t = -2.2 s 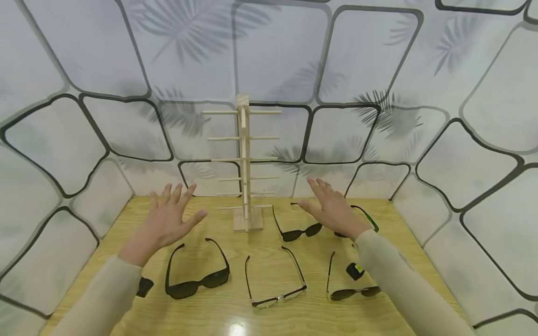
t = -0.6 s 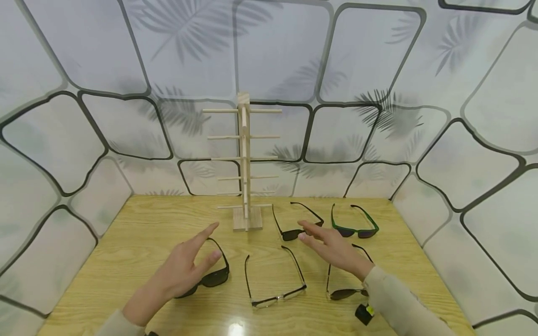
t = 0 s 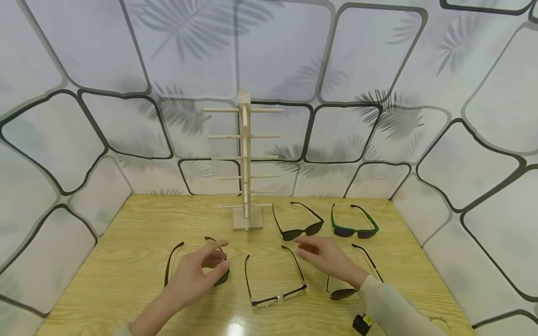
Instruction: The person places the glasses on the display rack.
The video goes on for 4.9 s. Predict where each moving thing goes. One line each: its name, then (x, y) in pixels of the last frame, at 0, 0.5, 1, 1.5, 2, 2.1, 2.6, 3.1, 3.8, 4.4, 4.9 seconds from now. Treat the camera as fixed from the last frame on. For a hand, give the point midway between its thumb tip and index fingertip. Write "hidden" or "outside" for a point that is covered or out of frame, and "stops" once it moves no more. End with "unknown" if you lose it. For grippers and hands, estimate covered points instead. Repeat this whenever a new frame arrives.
clear-lens eyeglasses: (278, 296) (278, 296) (278, 296) (278, 296) (278, 296) (278, 296) (279, 296) (279, 296) (279, 290) (276, 282) (269, 269)
left hand: (232, 252) (241, 265) (247, 280) (252, 286) (256, 290) (256, 290) (256, 290) (256, 291) (255, 285) (250, 275) (242, 261)
right hand: (294, 245) (293, 252) (292, 258) (292, 261) (293, 264) (293, 264) (293, 265) (293, 265) (293, 263) (292, 256) (288, 246)

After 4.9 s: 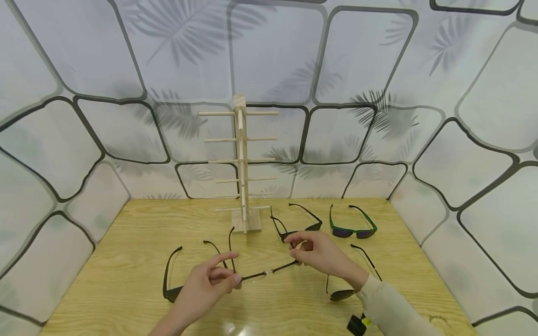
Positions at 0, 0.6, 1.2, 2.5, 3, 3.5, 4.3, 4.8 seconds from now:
clear-lens eyeglasses: (267, 271) (257, 253) (251, 240) (247, 221) (245, 219) stops
left hand: (240, 263) (229, 243) (225, 229) (222, 213) (220, 211) stops
right hand: (286, 247) (278, 232) (274, 220) (266, 206) (265, 204) stops

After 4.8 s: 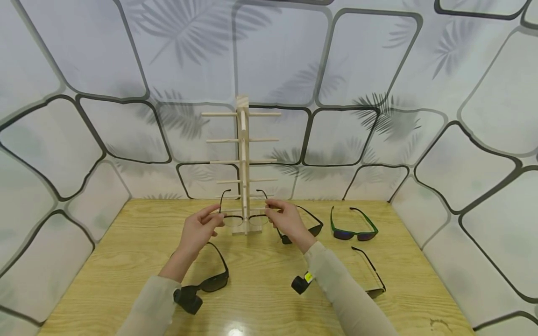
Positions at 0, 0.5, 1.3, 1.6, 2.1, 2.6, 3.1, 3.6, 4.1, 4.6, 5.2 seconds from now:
thick-framed black sunglasses: (199, 286) (199, 286) (199, 286) (199, 286) (199, 286) (199, 286) (199, 286) (198, 285) (198, 286) (195, 281) (192, 276)
left hand: (222, 209) (222, 209) (204, 225) (187, 241) (169, 261) (169, 269) (171, 274) (172, 275) (171, 276) (166, 272) (162, 265)
right hand: (264, 204) (264, 203) (274, 208) (269, 222) (251, 242) (237, 256) (227, 266) (225, 266) (224, 264) (222, 258) (220, 253)

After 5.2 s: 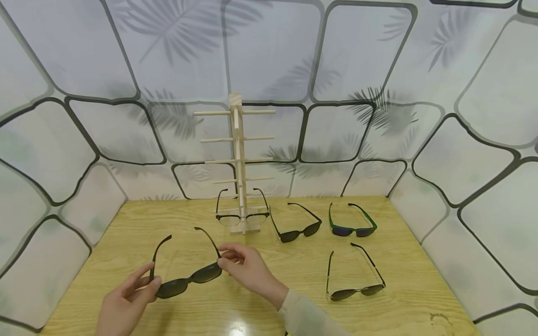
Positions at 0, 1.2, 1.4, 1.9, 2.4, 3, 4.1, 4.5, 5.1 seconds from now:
thick-framed black sunglasses: (188, 278) (202, 255) (206, 251) (212, 241) (220, 236) (233, 225) (240, 214) (241, 211) (241, 205)
left hand: (159, 267) (169, 245) (173, 240) (182, 230) (191, 223) (206, 213) (214, 200) (215, 197) (217, 192)
right hand: (218, 254) (233, 232) (237, 229) (244, 224) (251, 221) (262, 213) (269, 202) (270, 198) (269, 192)

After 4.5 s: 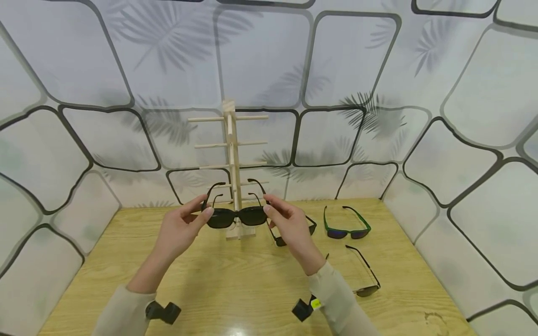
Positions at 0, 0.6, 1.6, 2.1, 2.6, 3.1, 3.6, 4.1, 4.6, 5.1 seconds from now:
thick-framed black sunglasses: (236, 215) (236, 209) (236, 206) stops
left hand: (209, 201) (212, 196) (213, 193) (213, 192) (212, 191) (207, 194) (207, 226) (254, 247) (274, 241) (280, 240)
right hand: (264, 202) (264, 196) (263, 194) (263, 192) (263, 192) (270, 192) (297, 201) (308, 210) (310, 218) (309, 224)

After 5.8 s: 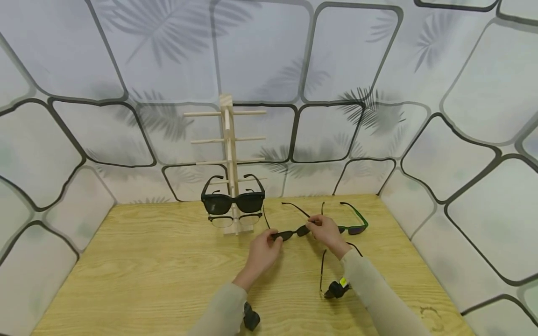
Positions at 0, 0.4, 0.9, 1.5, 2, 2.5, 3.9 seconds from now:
thin-framed black sunglasses: (294, 231) (295, 231) (296, 234) (305, 227) (308, 219) (307, 212) (270, 204)
left hand: (280, 234) (278, 230) (279, 230) (286, 223) (287, 214) (284, 208) (244, 202)
right hand: (307, 222) (307, 222) (310, 223) (319, 213) (325, 203) (326, 196) (293, 186)

